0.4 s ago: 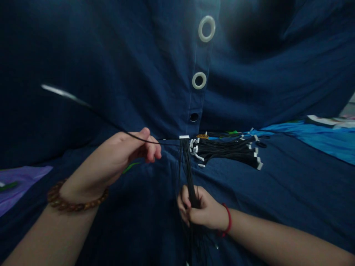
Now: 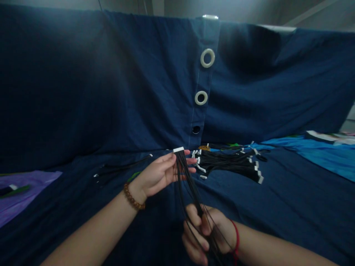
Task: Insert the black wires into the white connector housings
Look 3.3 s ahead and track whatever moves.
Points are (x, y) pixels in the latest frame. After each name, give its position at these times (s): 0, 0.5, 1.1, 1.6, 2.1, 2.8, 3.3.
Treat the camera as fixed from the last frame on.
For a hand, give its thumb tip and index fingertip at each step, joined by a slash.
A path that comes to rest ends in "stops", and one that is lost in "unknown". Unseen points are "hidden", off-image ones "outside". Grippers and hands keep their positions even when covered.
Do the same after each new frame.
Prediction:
black wire harness with white connectors: (194, 199) (136, 191) (201, 152) (204, 146) (157, 162) (173, 174) (151, 163)
left hand: (180, 155)/(190, 154) (143, 139)/(130, 141) (176, 158)/(174, 160) (185, 185)/(181, 199) (142, 133)/(144, 142) (156, 145)/(162, 152) (128, 131)/(132, 134)
right hand: (195, 210)/(199, 234) (161, 200)/(156, 170) (194, 142)/(198, 144) (201, 136)/(203, 139) (195, 154)/(214, 168) (178, 158)/(175, 142) (189, 152)/(191, 129)

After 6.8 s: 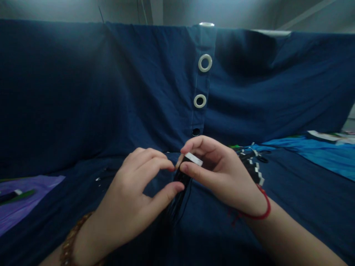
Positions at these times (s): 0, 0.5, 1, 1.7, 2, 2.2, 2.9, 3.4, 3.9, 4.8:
black wire harness with white connectors: (176, 198) (164, 189) (162, 184) (188, 181) (205, 160) (205, 158) (180, 175) (170, 186) (167, 191) (164, 180)
left hand: (174, 180)/(174, 174) (157, 150)/(156, 154) (161, 154)/(161, 153) (182, 176)/(187, 190) (173, 226)/(181, 217) (189, 216)/(186, 212) (175, 164)/(178, 168) (167, 160)/(171, 169) (163, 162)/(164, 171) (152, 161)/(151, 153)
right hand: (180, 166)/(180, 153) (166, 190)/(169, 180) (164, 182)/(168, 178) (192, 143)/(194, 147) (221, 124)/(224, 129) (227, 122)/(231, 129) (186, 154)/(192, 156) (180, 173)/(191, 176) (180, 181)/(186, 182) (193, 161)/(188, 164)

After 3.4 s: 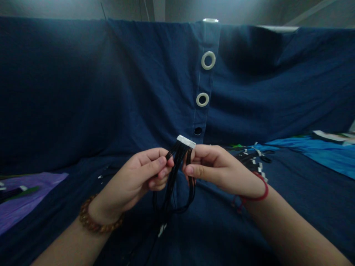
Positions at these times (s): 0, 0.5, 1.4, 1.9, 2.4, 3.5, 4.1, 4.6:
black wire harness with white connectors: (173, 185) (171, 189) (167, 179) (167, 189) (170, 189) (172, 205) (174, 209) (172, 177)
left hand: (171, 158)/(174, 167) (166, 160)/(167, 169) (155, 159)/(154, 150) (159, 184)/(170, 162) (164, 170)/(165, 175) (172, 163)/(178, 180) (181, 173)/(181, 195) (154, 159)/(161, 153)
right hand: (184, 171)/(195, 175) (183, 179)/(189, 181) (197, 160)/(192, 163) (187, 159)/(188, 166) (182, 164)/(184, 170) (183, 163)/(183, 180) (182, 168)/(184, 190) (183, 162)/(187, 181)

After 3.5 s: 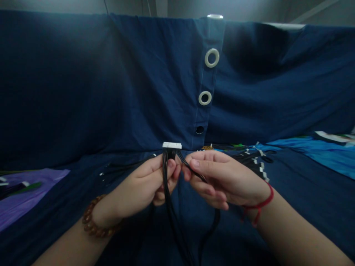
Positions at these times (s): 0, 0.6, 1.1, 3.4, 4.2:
black wire harness with white connectors: (176, 203) (180, 208) (176, 175) (184, 241) (191, 226)
left hand: (177, 161)/(182, 178) (185, 171)/(185, 194) (157, 157)/(164, 151) (179, 193)/(179, 198) (166, 180)/(166, 177)
right hand: (188, 161)/(188, 179) (187, 167)/(189, 189) (188, 160)/(192, 179) outside outside

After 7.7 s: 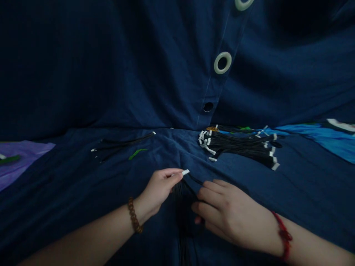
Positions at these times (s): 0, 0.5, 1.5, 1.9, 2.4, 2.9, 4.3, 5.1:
black wire harness with white connectors: (186, 211) (193, 217) (199, 228) (198, 225) (206, 226) (207, 227) (199, 230) (195, 224)
right hand: (198, 214)/(196, 213) (164, 178)/(163, 178) (201, 185)/(196, 188) (191, 191)/(188, 197) (193, 182)/(191, 188) (192, 185)/(191, 192) (194, 189)/(196, 200) (193, 188)/(200, 204)

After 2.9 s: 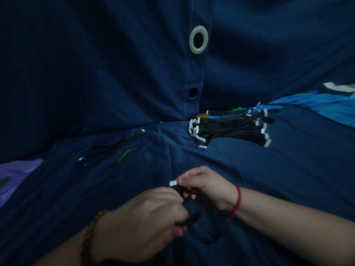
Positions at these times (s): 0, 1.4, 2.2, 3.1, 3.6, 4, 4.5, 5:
black wire harness with white connectors: (190, 219) (185, 222) (180, 217) (178, 211) (176, 201) (173, 195) (173, 192) (169, 185)
left hand: (178, 223)/(187, 232) (182, 190)/(181, 197) (182, 183)/(178, 190) (183, 188)/(180, 192) (181, 183)/(184, 190) (178, 177)/(181, 180) (179, 177)/(181, 180) (175, 174)/(180, 176)
right hand: (177, 178)/(176, 186) (178, 182)/(184, 191) (177, 181)/(187, 195) (171, 183)/(178, 186) (196, 222)/(196, 232) (180, 193)/(185, 211) (181, 187)/(184, 199) (215, 157)/(212, 158)

